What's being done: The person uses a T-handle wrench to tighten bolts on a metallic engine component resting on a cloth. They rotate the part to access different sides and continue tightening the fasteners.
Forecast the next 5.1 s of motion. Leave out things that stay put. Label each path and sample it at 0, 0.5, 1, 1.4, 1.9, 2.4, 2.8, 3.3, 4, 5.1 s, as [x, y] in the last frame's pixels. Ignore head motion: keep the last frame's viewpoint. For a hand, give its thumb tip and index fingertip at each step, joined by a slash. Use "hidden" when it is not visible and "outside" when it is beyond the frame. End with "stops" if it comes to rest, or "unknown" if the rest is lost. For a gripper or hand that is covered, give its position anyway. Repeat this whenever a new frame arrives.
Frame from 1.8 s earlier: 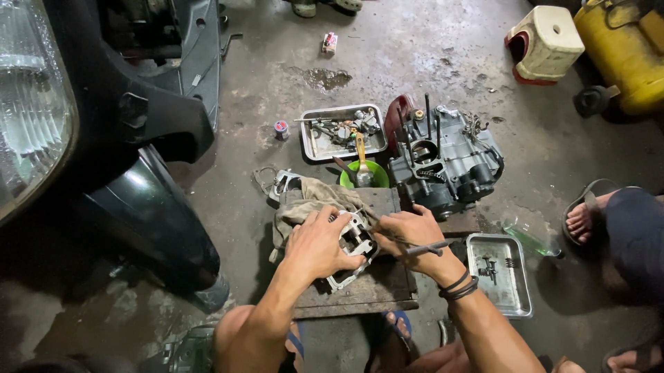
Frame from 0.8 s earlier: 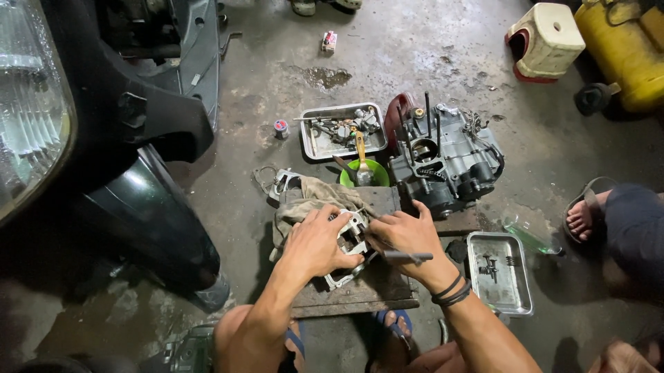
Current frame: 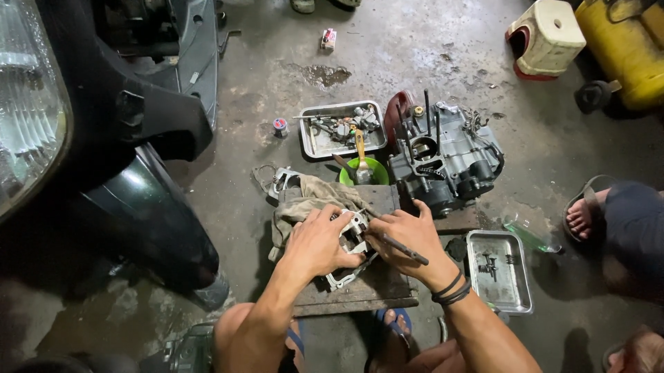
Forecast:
T-handle wrench: [394, 246] [395, 247] [410, 237] [403, 247] [401, 245] [402, 242] [408, 241] [412, 238] [407, 242] [412, 236]

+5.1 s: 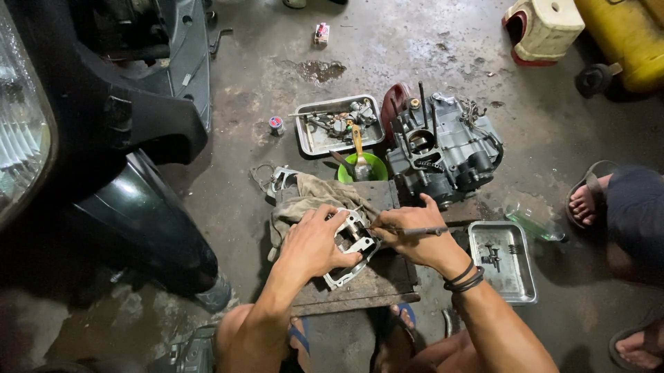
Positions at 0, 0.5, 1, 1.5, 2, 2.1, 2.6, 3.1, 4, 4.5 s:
T-handle wrench: [409, 231] [401, 234] [399, 235] [384, 245] [399, 242] [402, 245] [402, 251] [422, 237] [412, 222] [410, 232]
left hand: [356, 256]/[346, 217] [357, 257]/[346, 217] [355, 256]/[346, 217] [358, 257]/[346, 218] [353, 260]/[344, 218] [352, 261]/[344, 218] [351, 261]/[342, 218] [350, 266]/[337, 212] [347, 221]/[346, 218] [285, 208]/[276, 213]
right hand: [377, 232]/[384, 233] [368, 233]/[377, 233] [371, 232]/[379, 232] [363, 234]/[369, 232] [372, 236]/[378, 232] [371, 235]/[378, 235] [365, 237]/[376, 234] [381, 231]/[379, 230] [382, 225]/[376, 222] [380, 222]/[378, 220]

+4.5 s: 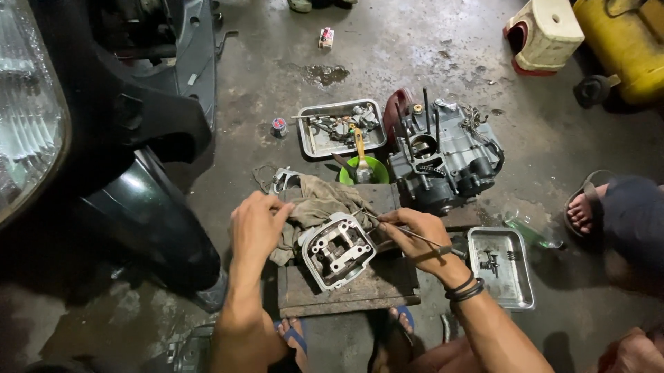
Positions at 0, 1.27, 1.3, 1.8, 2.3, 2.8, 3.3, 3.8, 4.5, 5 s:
T-handle wrench: [413, 235] [404, 258] [403, 258] [401, 243] [399, 240] [402, 235] [393, 241] [397, 250] stops
left hand: [289, 209]/[281, 213] [342, 286]/[338, 215] [341, 285]/[338, 215] [333, 275]/[333, 207] [333, 275]/[335, 205] [331, 275]/[338, 206] [334, 275]/[339, 205] stops
right hand: [384, 225]/[381, 222] [372, 246]/[376, 240] [373, 246]/[378, 241] [368, 231]/[379, 236] [367, 233]/[376, 235] [370, 229]/[380, 236] [365, 233]/[372, 237] stops

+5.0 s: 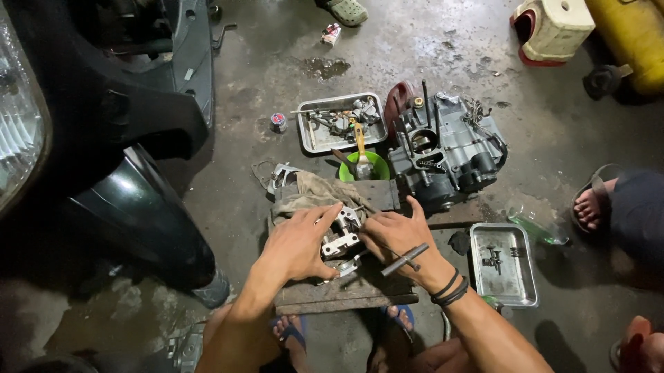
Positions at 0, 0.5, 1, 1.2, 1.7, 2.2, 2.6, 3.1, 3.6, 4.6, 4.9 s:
T-handle wrench: [394, 253] [394, 253] [377, 254] [373, 255] [376, 254] [376, 262] [393, 259] [397, 253] [455, 230] [426, 216] [426, 216]
left hand: [335, 274]/[338, 205] [335, 275]/[338, 205] [332, 273]/[338, 204] [336, 275]/[339, 203] [335, 272]/[339, 202] [336, 274]/[339, 202] [335, 275]/[337, 203] [336, 274]/[337, 202] [318, 270]/[329, 203] [335, 281]/[341, 213] [333, 283]/[341, 212]
right hand: [363, 236]/[371, 236] [363, 238]/[371, 236] [356, 234]/[362, 232] [354, 234]/[362, 233] [355, 233]/[361, 233] [354, 236]/[361, 234] [364, 227]/[372, 227] [362, 234]/[370, 232] [421, 206]/[417, 199] [401, 199]/[397, 187] [403, 199]/[399, 187]

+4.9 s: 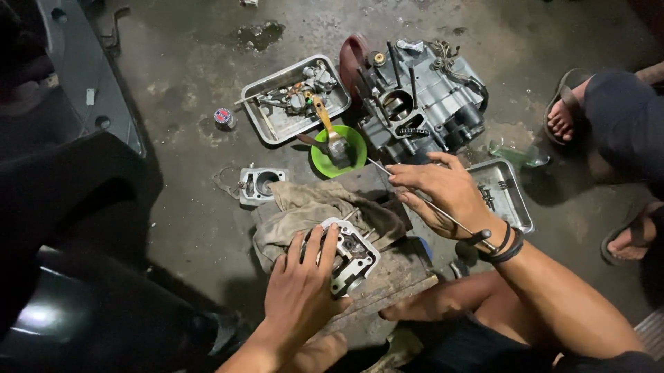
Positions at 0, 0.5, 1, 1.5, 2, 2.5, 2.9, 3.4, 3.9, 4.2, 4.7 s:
T-handle wrench: [436, 209] [439, 211] [442, 213] [439, 221] [436, 235] [440, 242] [421, 256] [420, 246] [415, 238] [416, 235] [406, 237]
left hand: [346, 301]/[332, 224] [349, 302]/[334, 225] [347, 302]/[335, 227] [350, 304]/[333, 225] [358, 302]/[333, 223] [356, 297]/[327, 228] [343, 297]/[321, 237] [344, 293]/[326, 236] [339, 292]/[326, 234] [337, 291]/[325, 235] [321, 292]/[324, 235]
right hand: [402, 195]/[395, 182] [406, 197]/[397, 184] [407, 201]/[399, 187] [405, 209]/[399, 196] [403, 220]/[394, 199] [390, 234]/[383, 225] [376, 253]/[387, 252] [369, 244]/[393, 257] [368, 239]/[387, 254] [372, 240]/[400, 254] [364, 237]/[388, 248]

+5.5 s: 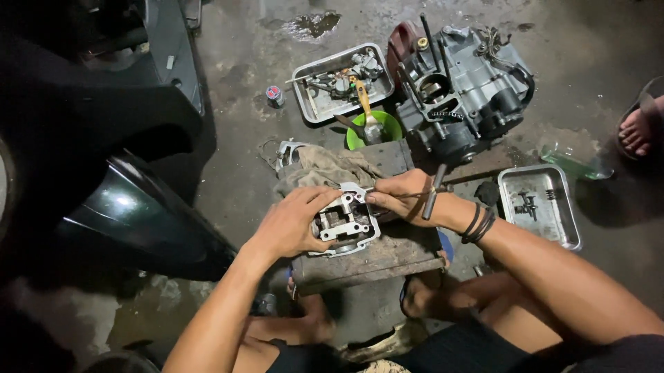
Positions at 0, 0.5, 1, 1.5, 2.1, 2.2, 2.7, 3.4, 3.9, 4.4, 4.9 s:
T-handle wrench: [415, 195] [415, 194] [410, 195] [405, 199] [400, 195] [399, 201] [393, 205] [380, 193] [382, 193] [380, 195] [378, 189]
right hand: [371, 195]/[395, 206] [368, 197]/[392, 206] [368, 196]/[390, 206] [364, 197]/[389, 209] [360, 198]/[386, 207] [359, 200]/[383, 208] [355, 200]/[381, 211] [350, 190]/[373, 204] [347, 191]/[370, 202] [345, 194]/[370, 204] [349, 186]/[371, 199]

